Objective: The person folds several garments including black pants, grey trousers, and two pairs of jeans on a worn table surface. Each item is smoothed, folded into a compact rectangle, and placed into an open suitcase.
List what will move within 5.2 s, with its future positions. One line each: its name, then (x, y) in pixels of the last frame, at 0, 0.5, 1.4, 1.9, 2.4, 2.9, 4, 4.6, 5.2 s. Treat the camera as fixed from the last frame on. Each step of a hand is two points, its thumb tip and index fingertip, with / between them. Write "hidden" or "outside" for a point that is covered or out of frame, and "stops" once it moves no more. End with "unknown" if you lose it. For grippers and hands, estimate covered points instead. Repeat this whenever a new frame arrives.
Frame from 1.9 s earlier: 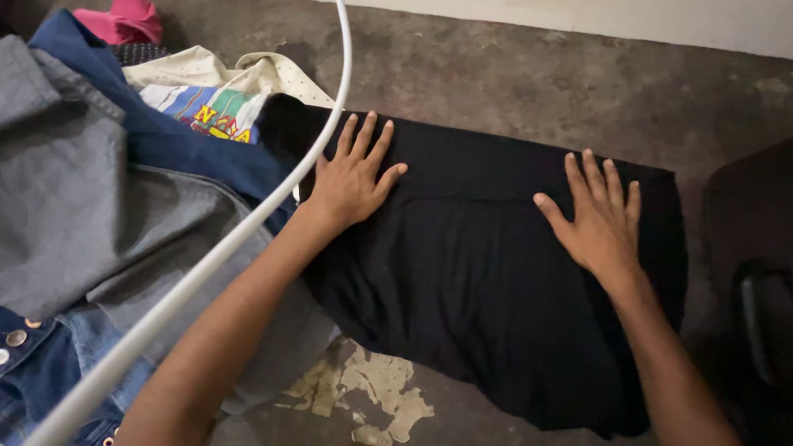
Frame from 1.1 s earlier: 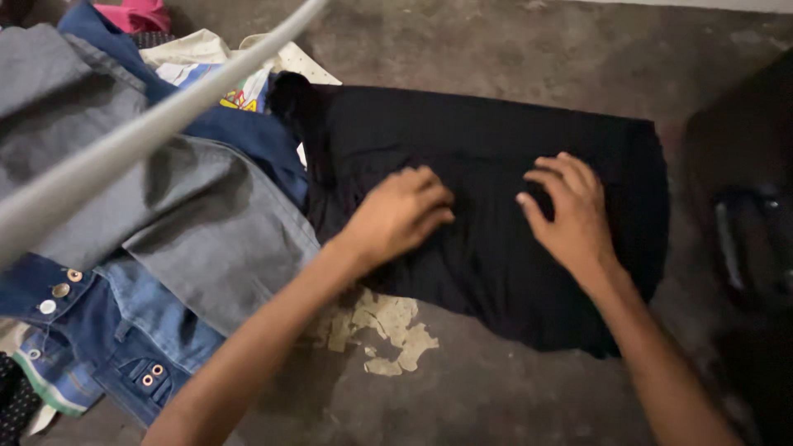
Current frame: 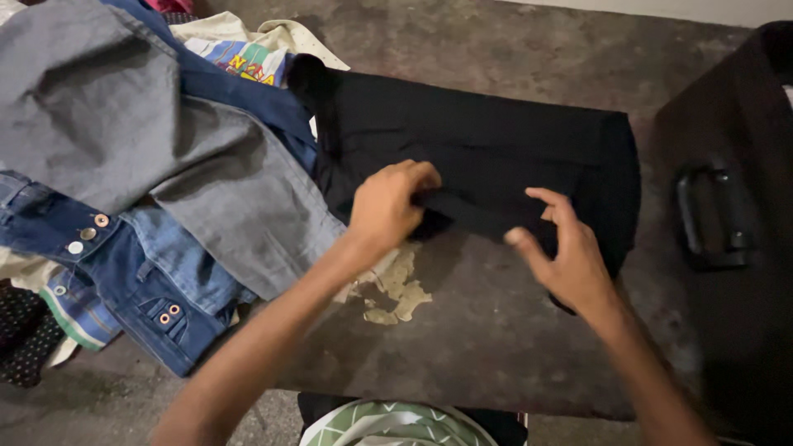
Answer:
black garment with white tag: (471, 167) (467, 169) (463, 181) (467, 175) (468, 155) (474, 153) (453, 148) (425, 141) (428, 137)
left hand: (414, 205)/(432, 184) (435, 236)/(429, 173) (262, 216)/(293, 194) (333, 106)/(329, 98) (311, 49)/(320, 31) (408, 206)/(406, 145) (529, 131)/(524, 130) (487, 152)/(482, 107) (514, 115)/(496, 86)
right hand: (508, 233)/(531, 185) (567, 239)/(552, 187) (662, 282)/(645, 251) (649, 206)/(653, 207) (643, 151)/(651, 153) (551, 189)/(574, 157) (582, 145)/(612, 100) (539, 157)/(545, 147) (516, 168)/(522, 126)

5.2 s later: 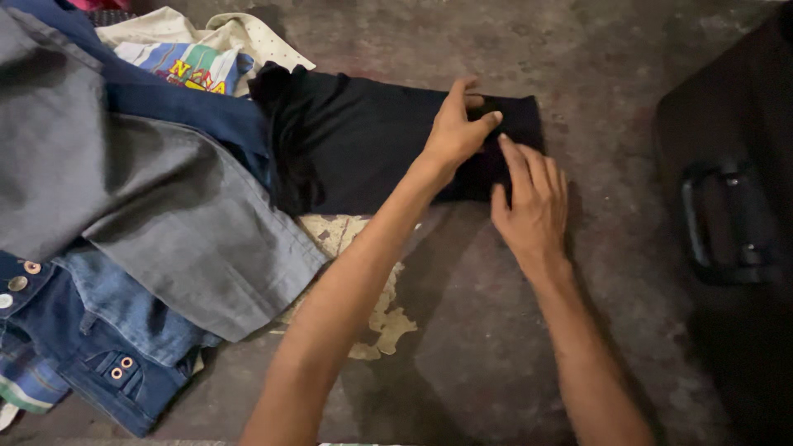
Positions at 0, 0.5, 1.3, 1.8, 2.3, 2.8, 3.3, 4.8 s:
black garment with white tag: (399, 145) (393, 148) (403, 158) (414, 160) (414, 162) (422, 181) (414, 170) (441, 171)
left hand: (496, 115)/(475, 80) (457, 113)/(463, 53) (545, 124)/(532, 105) (563, 136)/(553, 128) (530, 105)/(518, 105) (450, 140)/(454, 113) (537, 148)/(505, 132) (408, 156)/(385, 138)
right hand: (499, 181)/(504, 134) (456, 203)/(460, 180) (560, 160)/(574, 141) (534, 219)/(558, 191) (525, 197)/(551, 144) (490, 202)/(533, 171) (506, 223)/(567, 146) (495, 198)/(500, 188)

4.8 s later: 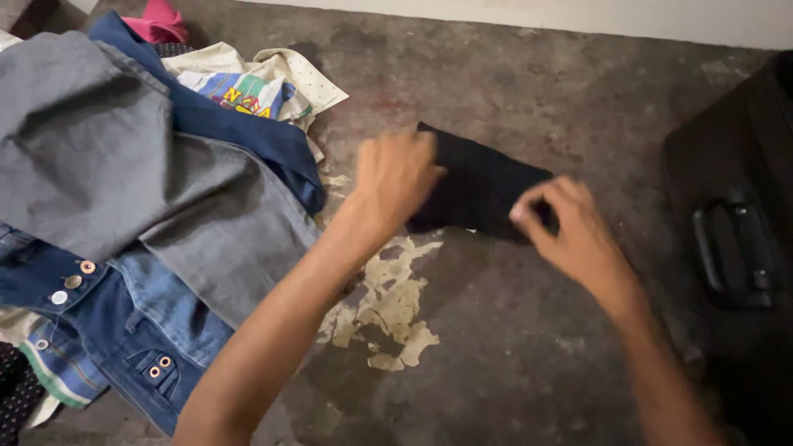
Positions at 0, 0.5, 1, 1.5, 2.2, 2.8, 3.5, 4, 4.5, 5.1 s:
black garment with white tag: (471, 186) (471, 177) (474, 194) (466, 196) (459, 201) (465, 201) (530, 219) outside outside outside
left hand: (441, 172)/(420, 155) (465, 176)/(460, 142) (443, 170)/(431, 151) (406, 237)/(440, 196) (416, 151)/(406, 92) (442, 186)/(401, 133) (478, 160)/(463, 158) outside/(792, 83) outside outside
right hand: (521, 212)/(526, 203) (461, 185)/(479, 153) (522, 191)/(544, 154) (515, 243)/(514, 201) (549, 155)/(549, 141) (496, 196)/(517, 163) (588, 191)/(596, 172) unknown

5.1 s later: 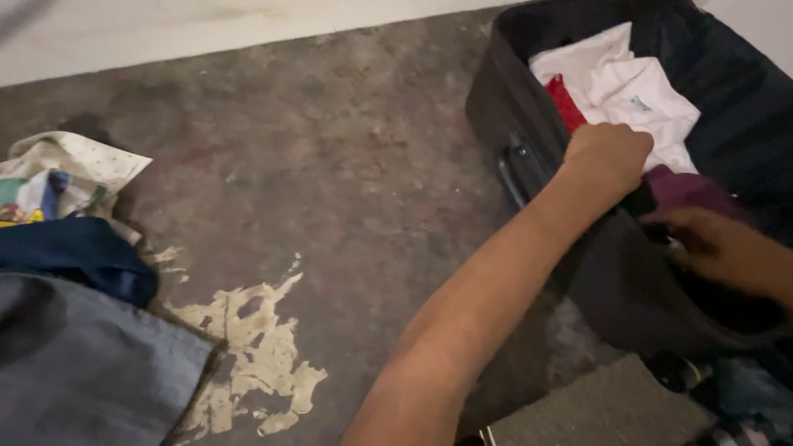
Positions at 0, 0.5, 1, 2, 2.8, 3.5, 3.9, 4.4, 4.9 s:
grey trousers: (74, 365) (74, 365) (74, 365) (74, 365) outside (199, 190) (296, 212) (343, 230) (336, 149)
left hand: (630, 162)/(634, 154) (650, 161)/(633, 157) (483, 201)/(478, 157) (99, 290)/(43, 259) (82, 289)/(36, 274) (233, 310)/(235, 288) (220, 293)/(223, 281) (184, 183)/(110, 145) (92, 158)/(21, 129)
right hand: (661, 251)/(654, 218) (658, 209)/(668, 172) (485, 213)/(486, 164) (121, 288)/(95, 268) outside (202, 73)/(221, 91) (311, 142)/(337, 128) (383, 198)/(397, 175) (391, 74)/(401, 47)

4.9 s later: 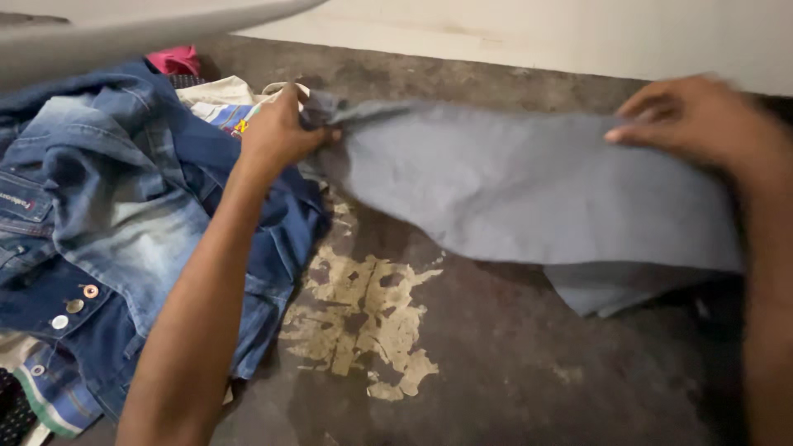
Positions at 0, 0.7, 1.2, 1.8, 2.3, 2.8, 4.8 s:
grey trousers: (527, 192) (467, 218) (459, 257) (461, 256) (487, 243) (459, 220) (441, 239)
left hand: (335, 137)/(299, 101) (280, 187)/(287, 191) (356, 183)/(349, 160) (366, 184)/(374, 158) (318, 175)/(319, 148) (384, 225)/(390, 182) (265, 218)/(265, 200)
right hand: (621, 143)/(636, 121) (595, 248)/(599, 229) (540, 333)/(547, 276) (574, 245)/(600, 229) (666, 240)/(695, 235) (569, 250)/(575, 197) (690, 245)/(683, 233)

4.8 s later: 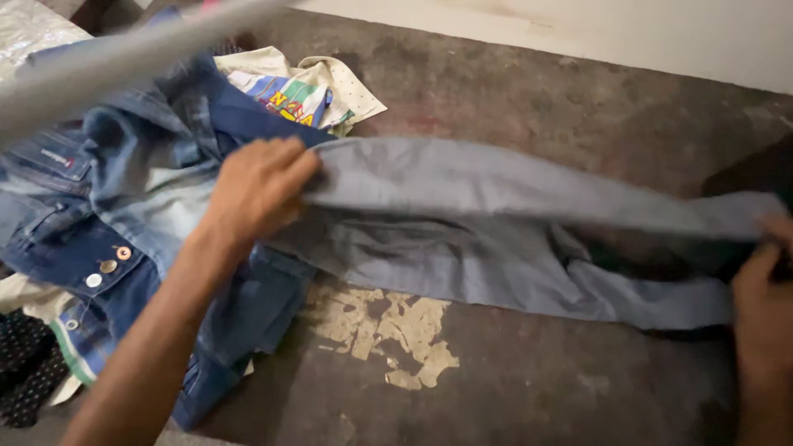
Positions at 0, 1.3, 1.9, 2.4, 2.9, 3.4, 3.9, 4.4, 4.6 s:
grey trousers: (483, 229) (372, 130) (348, 134) (354, 148) (419, 134) (372, 229) (362, 221) (351, 214) (351, 217)
left hand: (304, 193)/(306, 175) (198, 17)/outside (156, 34)/outside (160, 44)/(167, 20) (175, 39)/(167, 25) (296, 116)/(302, 97) (495, 260)/(498, 214) stops
right hand: (766, 259)/(759, 246) (582, 239)/(564, 227) (575, 247)/(576, 233) (565, 251)/(571, 222) (744, 206)/(746, 178) (635, 217)/(660, 171) (530, 247)/(556, 211) (604, 244)/(664, 231) (611, 243)/(651, 244)

